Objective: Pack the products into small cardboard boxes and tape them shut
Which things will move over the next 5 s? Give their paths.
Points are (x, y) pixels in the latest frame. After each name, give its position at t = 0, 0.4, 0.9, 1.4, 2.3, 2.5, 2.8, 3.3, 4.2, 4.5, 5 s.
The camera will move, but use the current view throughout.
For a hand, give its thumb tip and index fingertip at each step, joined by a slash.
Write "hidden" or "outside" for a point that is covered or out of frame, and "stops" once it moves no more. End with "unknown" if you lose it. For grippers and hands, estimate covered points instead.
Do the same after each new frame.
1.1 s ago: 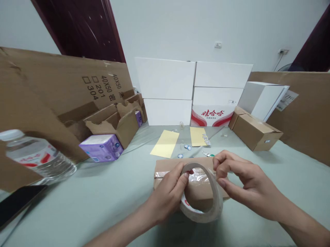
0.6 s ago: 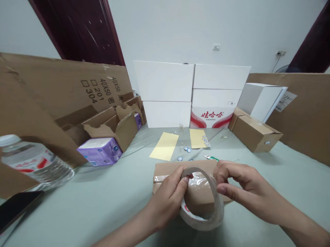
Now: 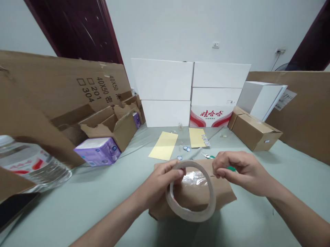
roll of clear tape: (191, 191) (186, 193) (185, 202) (186, 201) (187, 198) (187, 198) (185, 192) (186, 194) (185, 198) stops
left hand: (186, 172)/(184, 177) (189, 169)/(189, 177) (190, 170)/(181, 185) (191, 170)/(182, 185) (191, 169)/(189, 178) (191, 168)/(189, 177) (189, 165)/(187, 175) (190, 167)/(188, 174) (189, 169)/(187, 178) stops
right hand: (216, 170)/(221, 177) (213, 169)/(213, 180) (211, 184)/(210, 195) (210, 215)/(210, 198) (207, 196)/(213, 194) (206, 202)/(212, 192) (204, 190)/(209, 189) (203, 189)/(209, 188) (204, 200)/(211, 193) (206, 198)/(211, 194) (207, 194)/(210, 192)

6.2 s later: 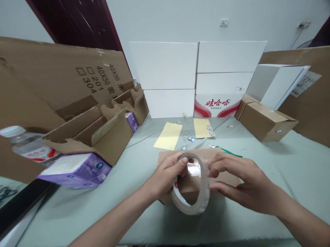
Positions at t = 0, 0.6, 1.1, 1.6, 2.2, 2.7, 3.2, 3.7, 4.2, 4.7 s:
roll of clear tape: (190, 184) (196, 185) (193, 182) (194, 190) (184, 169) (182, 147) (188, 155) (181, 153) (179, 155) (174, 151)
left hand: (194, 156)/(189, 167) (193, 157)/(191, 167) (194, 155)/(190, 166) (198, 160)/(197, 172) (188, 152)/(185, 157) (177, 132)/(179, 136) (192, 146)/(190, 145) (180, 148)/(178, 142) (172, 148)/(172, 156) (165, 144)/(169, 147)
right hand: (210, 185)/(213, 183) (219, 179)/(222, 190) (208, 187)/(217, 182) (217, 173)/(232, 180) (214, 152)/(214, 155) (212, 159)/(208, 166) (206, 166)/(202, 174) (200, 199)/(189, 166) (199, 207)/(191, 167) (230, 151)/(225, 148)

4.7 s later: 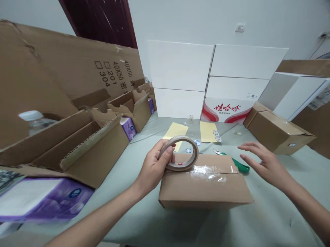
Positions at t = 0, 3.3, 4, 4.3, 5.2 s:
roll of clear tape: (179, 154) (151, 167) stops
small brown cardboard box: (204, 181) (321, 173) (284, 141) stops
purple tissue pack: (44, 200) (44, 200) outside (170, 199) (227, 153)
right hand: (238, 161)/(232, 157) outside (241, 160)/(248, 137) (185, 241)/(182, 171) (229, 158)/(226, 149)

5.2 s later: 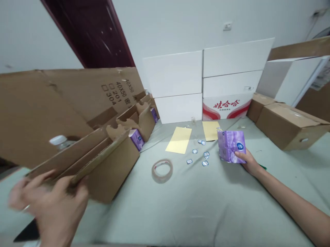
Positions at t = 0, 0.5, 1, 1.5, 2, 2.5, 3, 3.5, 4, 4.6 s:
roll of clear tape: (162, 170) (162, 170) (162, 170) (162, 170) (162, 170) (155, 165) (182, 146) (201, 154) (207, 147) (194, 150)
small brown cardboard box: hidden hidden (205, 186) (205, 177) (210, 171) (208, 173) (206, 176) stops
purple tissue pack: (232, 147) (250, 140) (201, 168) (201, 168) hidden hidden hidden hidden hidden hidden
right hand: (234, 151)/(231, 143) (259, 145)/(244, 136) (233, 181)/(216, 143) (227, 157)/(219, 149) (237, 166)/(230, 163) (237, 165)/(231, 161) (234, 165)/(227, 163) (223, 158)/(219, 146) (221, 134)/(222, 139) (214, 161)/(212, 168)

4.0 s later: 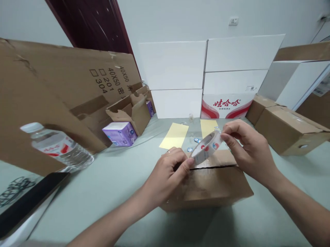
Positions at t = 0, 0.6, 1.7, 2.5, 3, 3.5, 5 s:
roll of clear tape: (206, 148) (189, 150) (188, 150) (181, 148) (182, 148) (184, 143) (175, 143)
green utility knife: (238, 159) (238, 159) (238, 159) (238, 159) (238, 159) (248, 145) (211, 149)
left hand: (194, 158)/(188, 173) (178, 139)/(182, 141) (182, 143)/(189, 136) (177, 141)/(178, 143) (174, 141)/(178, 140) (174, 137)/(179, 130) (160, 132)/(169, 134)
right hand: (223, 134)/(224, 140) (212, 164)/(209, 172) (207, 197)/(196, 173) (205, 204)/(194, 168) (245, 157)/(244, 153) (255, 154)/(246, 143) (222, 150)/(211, 142)

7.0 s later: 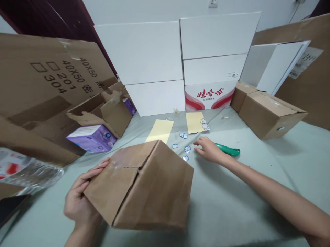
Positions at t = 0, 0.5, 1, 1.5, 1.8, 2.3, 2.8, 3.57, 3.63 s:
small brown cardboard box: (144, 185) (148, 191) (145, 190) (148, 193) (149, 192) (148, 192) (150, 190) (149, 190) (144, 194)
small blue-and-white label sticker: (188, 148) (188, 148) (188, 148) (189, 150) (189, 148) (190, 148) (183, 173) (151, 197) (152, 200)
left hand: (95, 181)/(102, 173) (96, 179)/(104, 172) (96, 178)/(103, 172) (96, 180)/(104, 172) (95, 180)/(105, 173) (95, 181)/(105, 173) (95, 175)/(103, 170) (98, 174)/(103, 170) (99, 174)/(103, 170)
right hand: (192, 149)/(192, 145) (183, 153)/(182, 148) (187, 151)/(186, 146) (188, 150)/(187, 144) (186, 149)/(186, 143) (187, 150)/(186, 145) (189, 161)/(192, 166) (160, 179)/(157, 153) (160, 183)/(160, 148)

